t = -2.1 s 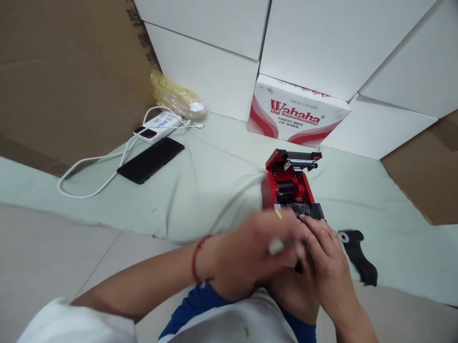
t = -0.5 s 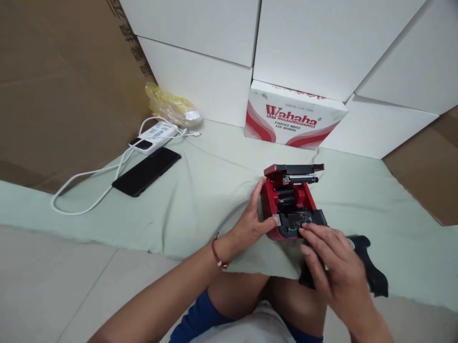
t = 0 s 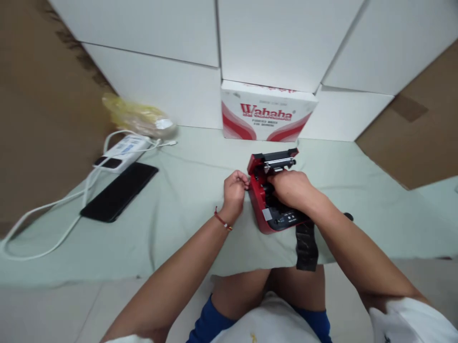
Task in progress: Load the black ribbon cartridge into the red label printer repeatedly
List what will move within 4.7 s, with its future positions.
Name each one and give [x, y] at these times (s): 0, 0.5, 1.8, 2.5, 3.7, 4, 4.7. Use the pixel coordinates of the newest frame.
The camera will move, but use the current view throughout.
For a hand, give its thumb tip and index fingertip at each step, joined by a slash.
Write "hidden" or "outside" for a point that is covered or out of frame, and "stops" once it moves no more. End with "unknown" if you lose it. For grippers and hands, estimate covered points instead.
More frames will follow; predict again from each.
red label printer: [273, 195] [273, 195] [273, 195] [273, 195] [282, 200] [282, 201] [278, 199]
matte black ribbon roll: [348, 217] [348, 217] [289, 197] [274, 197] [293, 207] [292, 214] [292, 212]
glossy black ribbon roll: [276, 191] [360, 216] [319, 207] stops
left hand: [246, 182]/[246, 180] [249, 186]/[250, 184] [247, 187]/[250, 185] [248, 184]/[251, 183] [262, 187]/[275, 188] [270, 204]/[275, 207] [274, 215]/[253, 166]
right hand: [278, 188]/[273, 187] [364, 216]/[350, 204] [290, 197]/[281, 188] [288, 212]/[280, 204] [297, 239]/[288, 216] stops

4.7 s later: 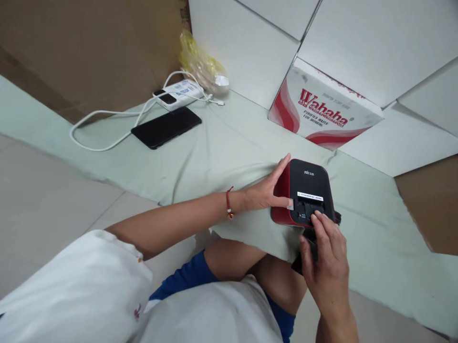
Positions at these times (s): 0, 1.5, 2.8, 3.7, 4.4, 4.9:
matte black ribbon roll: [313, 212] [349, 248] [353, 248] stops
glossy black ribbon roll: [299, 259] [299, 259] [305, 191] [301, 189] [306, 192] [312, 210]
left hand: [295, 207]/[291, 154] [266, 191]/[269, 191] [268, 190]/[271, 192] [267, 189]/[270, 191] [304, 148]/[311, 162] [295, 201]/[303, 186]
right hand: [304, 239]/[311, 215] [359, 244]/[352, 237] [305, 188]/[298, 175] [304, 242]/[298, 219] [307, 245]/[306, 219] [306, 242]/[305, 220]

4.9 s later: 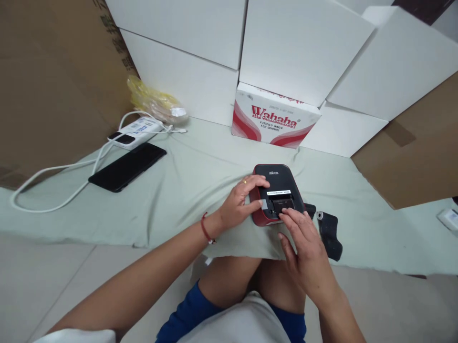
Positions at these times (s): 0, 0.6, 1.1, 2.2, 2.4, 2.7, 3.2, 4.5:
glossy black ribbon roll: [310, 210] [310, 210] [310, 210] [310, 210] [310, 210] [310, 210] [331, 211] [252, 187]
glossy black ribbon roll: [282, 205] [272, 188] [269, 187] [327, 217] [292, 236] [289, 243] stops
left hand: [266, 202]/[269, 186] [265, 203]/[254, 171] [239, 187]/[240, 185] [244, 194]/[246, 196] [244, 195]/[245, 196] [244, 194]/[245, 195] [244, 195]/[247, 196] [246, 190]/[249, 193]
right hand: [285, 235]/[277, 215] [285, 236]/[278, 214] [307, 206]/[299, 197] [340, 217]/[331, 205] [306, 222]/[300, 217] [318, 204]/[313, 197] [339, 217]/[329, 207] [283, 226]/[273, 210]

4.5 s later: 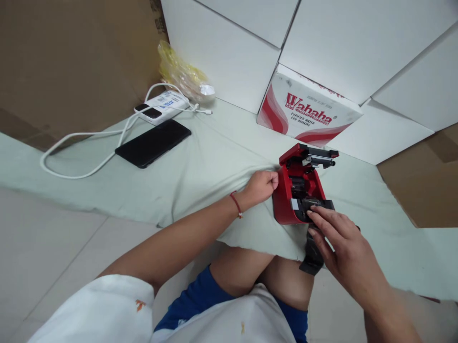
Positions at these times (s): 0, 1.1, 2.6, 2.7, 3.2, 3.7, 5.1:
glossy black ribbon roll: [301, 189] [342, 220] [374, 221] [366, 226] [367, 230] stops
glossy black ribbon roll: [312, 255] [312, 255] [312, 255] [312, 255] [325, 246] [327, 187] [305, 186]
left hand: [269, 186]/[273, 189] [299, 206]/[302, 179] [242, 228]/[251, 233] [227, 239]/[233, 247] [199, 236]/[209, 244] [211, 229]/[222, 238] [302, 133]/[302, 138]
right hand: [313, 232]/[305, 213] [311, 242]/[312, 218] [362, 216]/[353, 210] [353, 217]/[344, 212] [322, 224]/[314, 218] [322, 189]/[312, 179] [308, 225]/[311, 205]

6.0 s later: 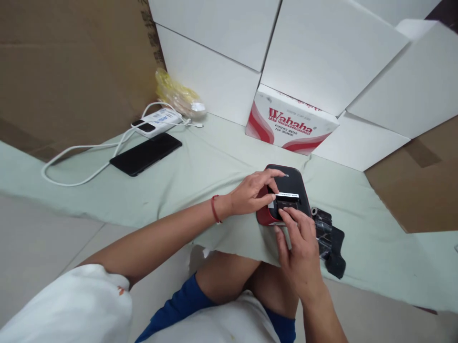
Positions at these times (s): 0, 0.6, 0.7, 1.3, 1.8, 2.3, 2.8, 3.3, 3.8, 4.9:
matte black ribbon roll: [336, 252] [336, 252] [336, 252] [336, 252] [336, 252] [336, 252] [336, 252] [352, 240] [282, 188] [282, 191]
glossy black ribbon roll: [286, 206] [287, 205] [285, 205] [282, 191] [338, 196] [300, 238] stops
left hand: [277, 198]/[286, 180] [274, 202]/[264, 160] [274, 202]/[264, 160] [252, 188]/[254, 190] [252, 194]/[252, 194] unknown
right hand: [282, 230]/[278, 209] [291, 226]/[295, 203] [288, 225]/[290, 202] [281, 186]/[276, 180] [337, 208]/[327, 192] [310, 219]/[304, 208] [352, 229]/[349, 225] [353, 244]/[342, 234] [290, 191]/[279, 180] [289, 238]/[286, 212]

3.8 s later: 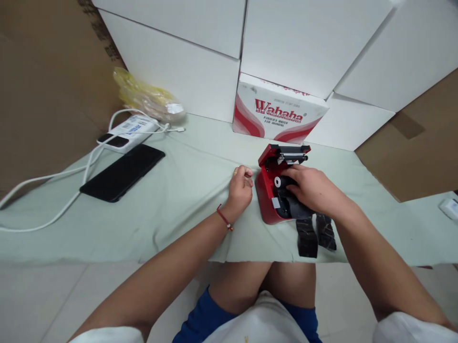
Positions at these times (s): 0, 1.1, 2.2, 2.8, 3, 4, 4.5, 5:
matte black ribbon roll: [288, 189] [288, 193] [292, 200] [283, 191] [283, 191] [368, 200] [343, 223] [349, 243]
glossy black ribbon roll: [326, 232] [326, 232] [326, 232] [326, 221] [325, 226] stops
glossy black ribbon roll: [307, 236] [307, 236] [307, 236] [307, 236] [307, 236] [307, 236] [307, 236] [330, 223]
left hand: [247, 183]/[252, 178] [270, 145]/[276, 140] [278, 203]/[256, 163] [247, 199]/[248, 198] [250, 200]/[252, 202] [252, 174]/[251, 187] [256, 174]/[243, 192] [247, 187]/[249, 188]
right hand: [292, 186]/[279, 177] [299, 236]/[294, 212] [302, 232]/[292, 215] [327, 202]/[323, 195] [328, 201]/[321, 194] [372, 207]/[361, 192] [334, 202]/[330, 200] [328, 220]/[315, 215]

